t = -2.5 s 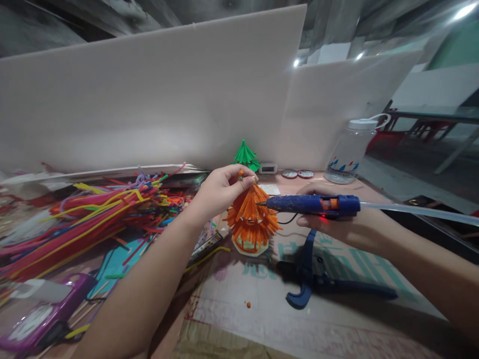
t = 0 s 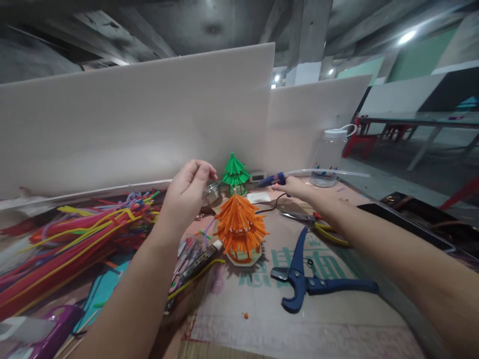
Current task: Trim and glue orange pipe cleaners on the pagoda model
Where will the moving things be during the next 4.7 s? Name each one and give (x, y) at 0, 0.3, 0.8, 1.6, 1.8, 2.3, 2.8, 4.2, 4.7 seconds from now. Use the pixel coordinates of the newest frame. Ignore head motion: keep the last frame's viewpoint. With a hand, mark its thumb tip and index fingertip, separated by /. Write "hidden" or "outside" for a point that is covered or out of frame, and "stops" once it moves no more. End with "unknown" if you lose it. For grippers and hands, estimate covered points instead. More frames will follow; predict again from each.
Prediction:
blue hot glue gun: (274, 179) (269, 188) stops
long orange pipe cleaner piece: hidden (212, 219) (254, 222) (260, 220) (260, 223) (262, 228) (257, 237) (253, 234) (251, 237)
left hand: (211, 166)/(216, 178) (230, 176)/(233, 185) (243, 185)/(239, 190) (235, 184)/(238, 184) (237, 187)/(240, 189) (239, 192)/(241, 193) (239, 192)/(241, 192) (241, 195)/(239, 199) (243, 196)/(243, 199)
right hand: (272, 188)/(274, 188) (268, 198)/(269, 194) (280, 193)/(285, 203) (254, 214)/(265, 223) (254, 215)/(264, 224) (248, 215)/(258, 225) (252, 236)/(267, 251) (259, 226)/(269, 243) (259, 221)/(247, 216)

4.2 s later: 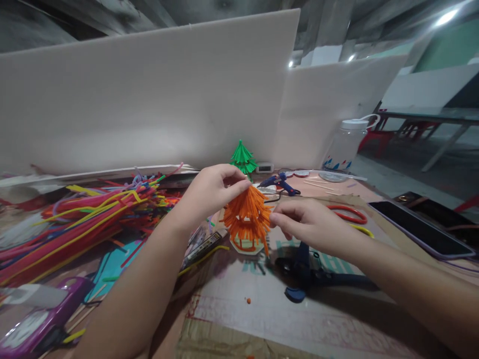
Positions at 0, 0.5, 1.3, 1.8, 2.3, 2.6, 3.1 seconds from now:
long orange pipe cleaner piece: (261, 223) (259, 225) (262, 229) (262, 225) (259, 225) (264, 224) (271, 222)
left hand: (251, 182)/(249, 186) (253, 183)/(253, 187) (254, 192)/(257, 191) (251, 186)/(252, 187) (255, 207)/(259, 172) (259, 219)/(265, 168) (264, 203)/(265, 178)
right hand: (269, 216)/(277, 233) (269, 210)/(256, 204) (280, 216)/(269, 210) (273, 224)/(254, 207) (263, 225)/(259, 232) (260, 227)/(261, 236) (267, 219)/(272, 234)

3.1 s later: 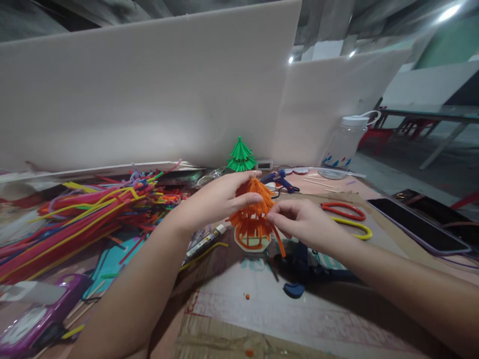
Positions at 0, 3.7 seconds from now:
scissors with red and yellow handles: (335, 214) (300, 222)
long orange pipe cleaner piece: (270, 218) (260, 219)
left hand: (264, 200)/(264, 174) (257, 173)/(257, 176)
right hand: (266, 216)/(271, 230) (293, 241)/(275, 225)

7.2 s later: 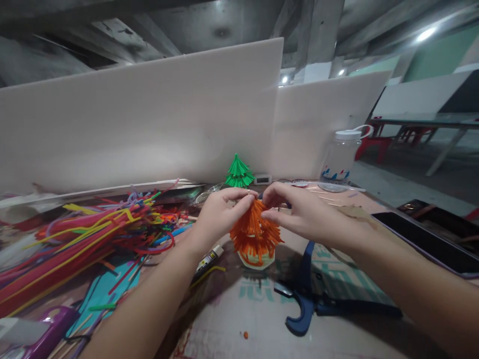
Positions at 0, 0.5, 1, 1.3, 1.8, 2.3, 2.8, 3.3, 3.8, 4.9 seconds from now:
orange pipe cleaner pagoda model: (256, 232) (242, 226) (244, 229) (246, 229) (243, 231) (245, 233) (245, 233) (239, 232) (243, 235) (243, 235)
short orange pipe cleaner piece: hidden hidden hidden hidden hidden hidden hidden outside (238, 278) (292, 181)
left hand: (255, 196)/(260, 196) (242, 185)/(243, 187) (245, 186)/(246, 189) (245, 186)/(245, 189) (244, 186)/(246, 190) (252, 199)/(253, 192) (248, 198)/(252, 196) (244, 195)/(250, 192) (232, 178)/(241, 180) (251, 208)/(247, 211)
right hand: (264, 214)/(264, 207) (258, 227)/(257, 223) (257, 225)/(251, 222) (257, 226)/(254, 226) (258, 227)/(253, 224) (265, 204)/(258, 200) (267, 203)/(260, 197) outside (250, 276)/(241, 275) (290, 188)/(289, 188)

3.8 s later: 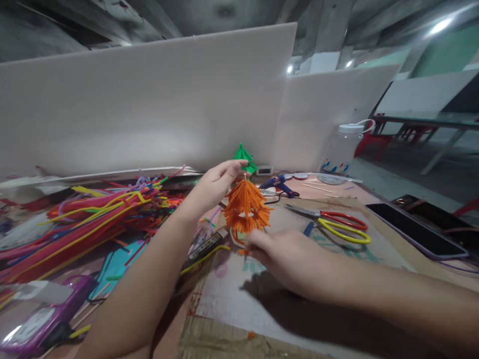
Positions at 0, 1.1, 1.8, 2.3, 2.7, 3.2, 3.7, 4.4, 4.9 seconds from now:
short orange pipe cleaner piece: (244, 251) (300, 164) (268, 189) (264, 189) (249, 202) (246, 209) (246, 211) (247, 211) hidden
left hand: (242, 162)/(248, 166) (261, 187)/(257, 191) (270, 192)/(267, 198) (269, 192)/(267, 192) (245, 167)/(241, 188) (251, 178)/(251, 177) (247, 202)/(252, 179) (248, 202)/(253, 180) (247, 198)/(253, 183)
right hand: (255, 250)/(247, 249) (298, 170)/(297, 170) (271, 202)/(272, 196) (269, 199)/(268, 202) (270, 203)/(278, 215) (258, 220)/(264, 226) (254, 219)/(260, 226) (253, 221)/(262, 231) (255, 225)/(259, 228)

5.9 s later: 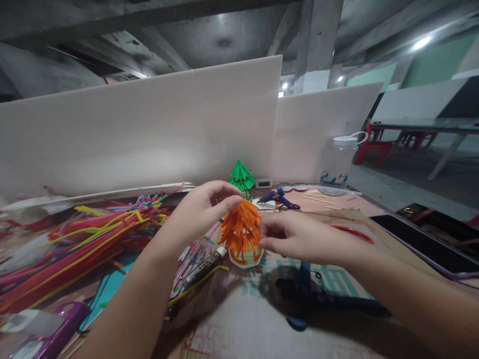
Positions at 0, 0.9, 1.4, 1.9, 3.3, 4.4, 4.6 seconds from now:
left hand: (243, 200)/(242, 195) (251, 222)/(253, 220) (245, 206)/(227, 222) (233, 199)/(238, 199) (229, 193)/(236, 187) (233, 198)/(238, 198) (235, 200)/(240, 201)
right hand: (263, 244)/(268, 249) (258, 231)/(261, 246) (259, 232)/(255, 240) (262, 231)/(259, 236) (261, 238)/(256, 241) (254, 233)/(256, 236) (251, 246)/(250, 240)

